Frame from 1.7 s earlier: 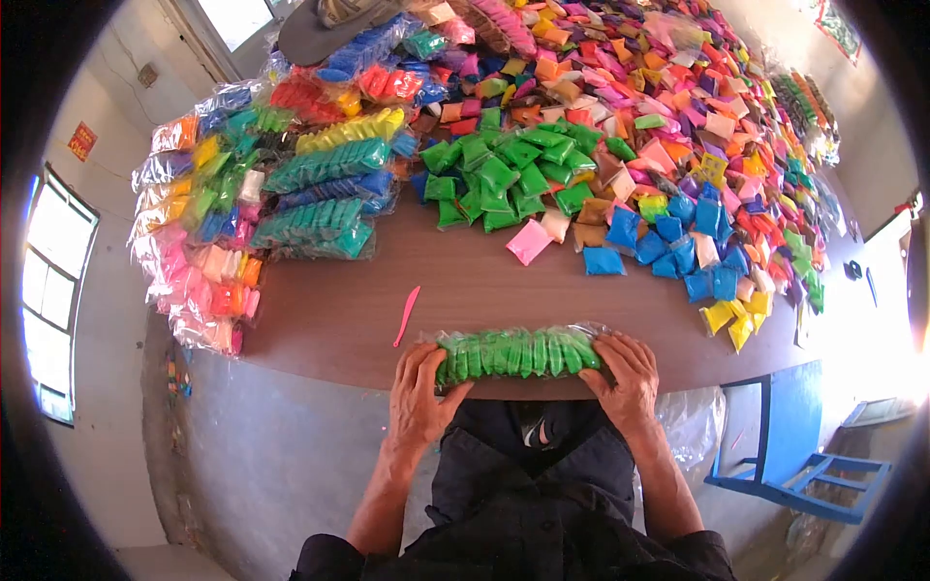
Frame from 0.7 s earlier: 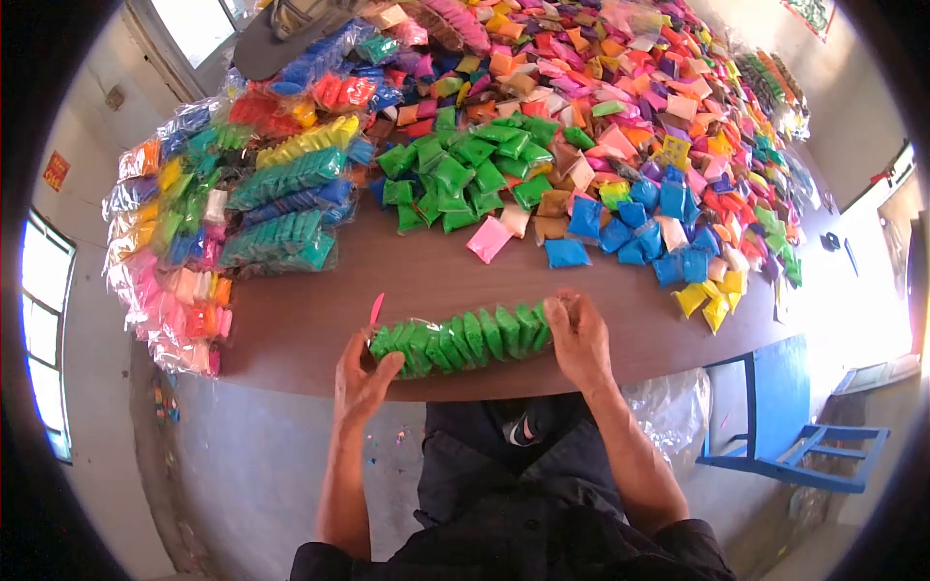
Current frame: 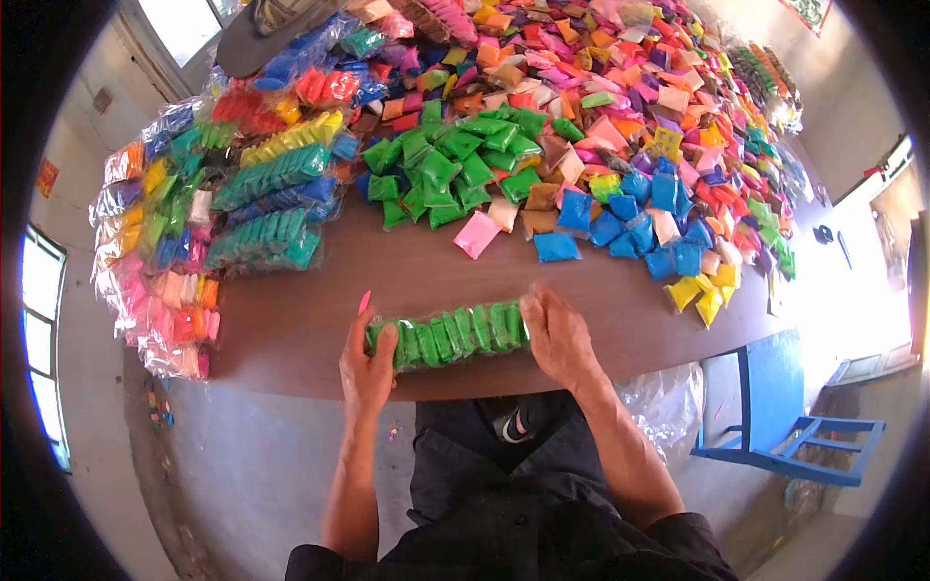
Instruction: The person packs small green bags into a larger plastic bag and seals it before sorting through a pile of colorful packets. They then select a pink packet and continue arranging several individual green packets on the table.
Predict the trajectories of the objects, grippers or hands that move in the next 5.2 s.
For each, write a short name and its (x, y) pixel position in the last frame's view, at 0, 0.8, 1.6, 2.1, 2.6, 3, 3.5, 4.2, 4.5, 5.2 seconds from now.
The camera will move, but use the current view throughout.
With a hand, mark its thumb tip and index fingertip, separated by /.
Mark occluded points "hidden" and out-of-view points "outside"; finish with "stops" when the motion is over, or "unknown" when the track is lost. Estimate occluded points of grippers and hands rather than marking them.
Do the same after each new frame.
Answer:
clear bag of green packets: (452, 334) (456, 334) (459, 340) (461, 347) (465, 342) (456, 338) (246, 223) stops
left hand: (390, 329)/(375, 312) (375, 341)/(368, 320) (368, 355)/(373, 348) (384, 364)/(378, 368) (383, 358)/(381, 343) (367, 345)/(366, 329) (184, 244)/(187, 240) (192, 234)/(203, 240) (187, 241)/(194, 244) (292, 337)/(274, 327)
right hand: (525, 302)/(537, 285) (541, 315)/(540, 300) (551, 321)/(548, 300) (555, 326)/(548, 303) (555, 329)/(557, 305) (542, 323)/(541, 298) (290, 195)/(302, 183) (295, 204)/(320, 191) (306, 195)/(324, 195) (567, 330)/(568, 313)

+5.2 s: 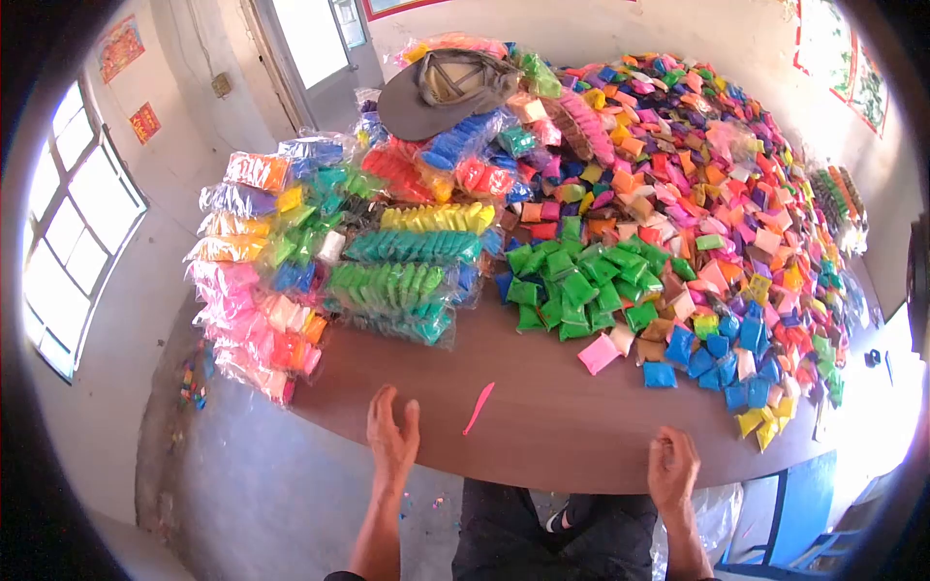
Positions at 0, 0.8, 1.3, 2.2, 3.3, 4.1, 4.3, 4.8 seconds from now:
pink packet: (597, 353) (597, 353) (597, 353) (606, 352) (678, 444) (764, 315) (776, 287) (776, 287)
blue packet: (751, 331) (751, 331) (751, 331) (751, 331) (751, 331) (751, 331) (751, 331) (758, 311)
left hand: (409, 404)/(392, 389) (417, 411)/(407, 400) (414, 410)/(404, 399) (615, 371)/(615, 344) (662, 431)/(657, 429) (665, 423)/(662, 427) stops
right hand: (657, 445)/(662, 432) (677, 450)/(685, 440) (679, 451)/(684, 443) (677, 448)/(682, 444) (685, 448)/(705, 433) (789, 327)/(783, 316) (751, 343)/(759, 328) (745, 336)/(742, 318)

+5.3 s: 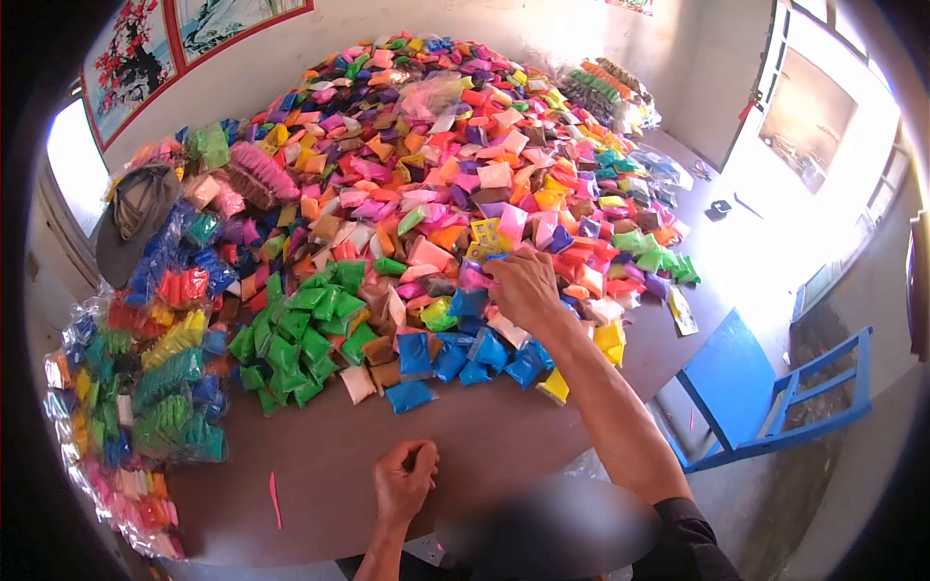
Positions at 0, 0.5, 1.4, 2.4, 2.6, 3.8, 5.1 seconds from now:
pale peach packet: (357, 383) (357, 383) (357, 383) (397, 384) (400, 338) (489, 394) (476, 320)
blue packet: (498, 261) (523, 297) stops
right hand: (496, 288)/(488, 274) (516, 245)/(525, 249) (441, 375)/(439, 368) (415, 385)/(414, 377) (414, 343)/(413, 333) (507, 399)/(506, 395) (431, 342)/(420, 326)

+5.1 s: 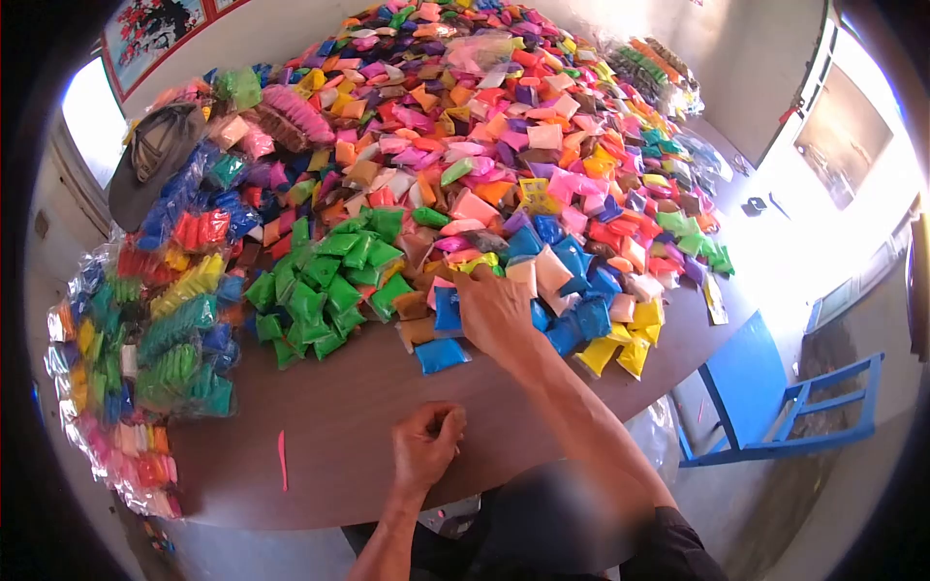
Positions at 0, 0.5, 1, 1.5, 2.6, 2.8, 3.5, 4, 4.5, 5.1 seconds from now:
pink packet: hidden (451, 289) (517, 264) (554, 270) (567, 215) stops
left hand: (457, 411)/(459, 412) (457, 411)/(461, 410) (459, 411)/(462, 412) (457, 409)/(460, 412) (457, 409)/(459, 412) (458, 410)/(459, 412) (463, 413)/(464, 414) (462, 471)/(449, 462) (390, 496)/(373, 482) (385, 492)/(371, 478)
right hand: (471, 299)/(460, 282) (457, 305)/(462, 280) (523, 261)/(524, 255) (568, 278)/(567, 265) (589, 197)/(611, 186) (613, 237)/(621, 229) (604, 426)/(611, 412) (592, 427)/(596, 416) (589, 427)/(587, 415) (585, 406)/(580, 394)

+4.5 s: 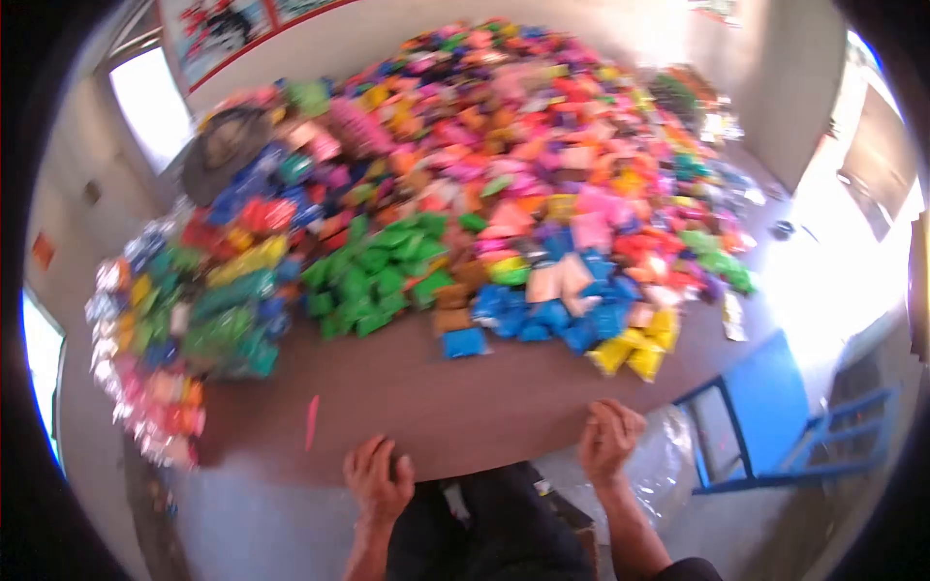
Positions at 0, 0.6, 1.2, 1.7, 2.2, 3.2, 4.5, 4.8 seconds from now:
handful of green packets: hidden (362, 313) (362, 313) (362, 313) (362, 313) (358, 310) (511, 384) (499, 400)
left hand: (402, 461)/(390, 446) (399, 457)/(388, 442) (400, 457)/(389, 440) (401, 460)/(390, 439) (402, 460)/(387, 438) (366, 329)/(339, 297) (520, 411)/(515, 380) (440, 386)/(435, 368)
right hand: (595, 420)/(594, 408) (593, 399)/(589, 387) (591, 397)/(589, 389) stops

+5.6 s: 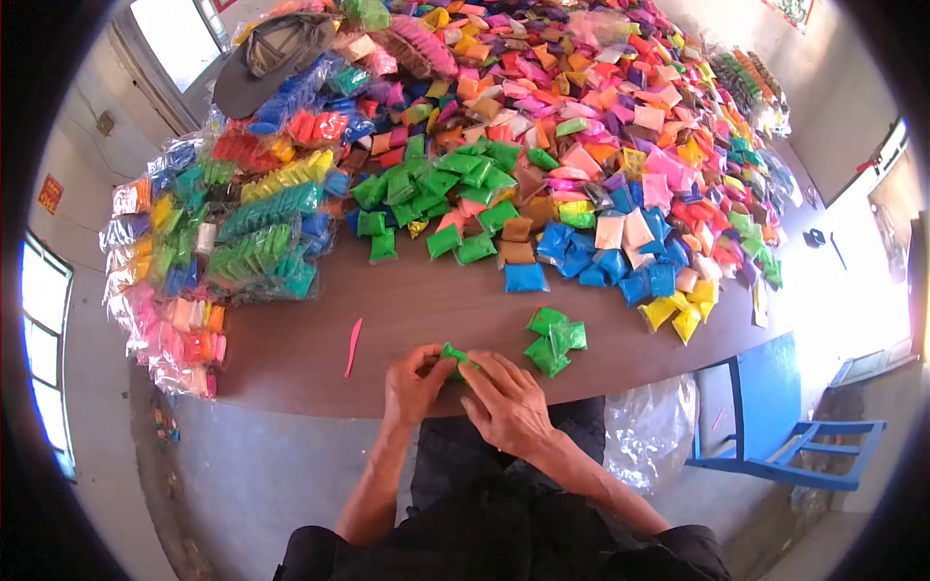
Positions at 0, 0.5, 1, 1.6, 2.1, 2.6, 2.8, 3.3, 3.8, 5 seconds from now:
single green packet: (456, 359) (447, 369) (450, 372) (464, 378) (457, 366) (448, 359) (447, 357) (445, 361) (443, 357) (455, 359)
pink plastic knife: (353, 347) (353, 347) (353, 347) (353, 347) (353, 347) (353, 347) (353, 347) (353, 347) (348, 335) (457, 364)
left hand: (448, 358)/(445, 347) (435, 355)/(443, 363) (438, 365)/(439, 362) (442, 377)/(442, 369) (444, 355)/(437, 357) (437, 346)/(432, 351) (435, 348)/(430, 349) (355, 352)/(344, 344) (350, 351)/(347, 340) (446, 371)/(443, 372)
right hand: (471, 398)/(467, 368) (468, 389)/(464, 362) (468, 394)/(463, 362) (462, 387)/(471, 366) (465, 384)/(472, 362) (461, 389)/(454, 364) (461, 389)/(454, 363) (455, 389)/(449, 365) (445, 397)/(438, 368) (463, 382)/(474, 353)

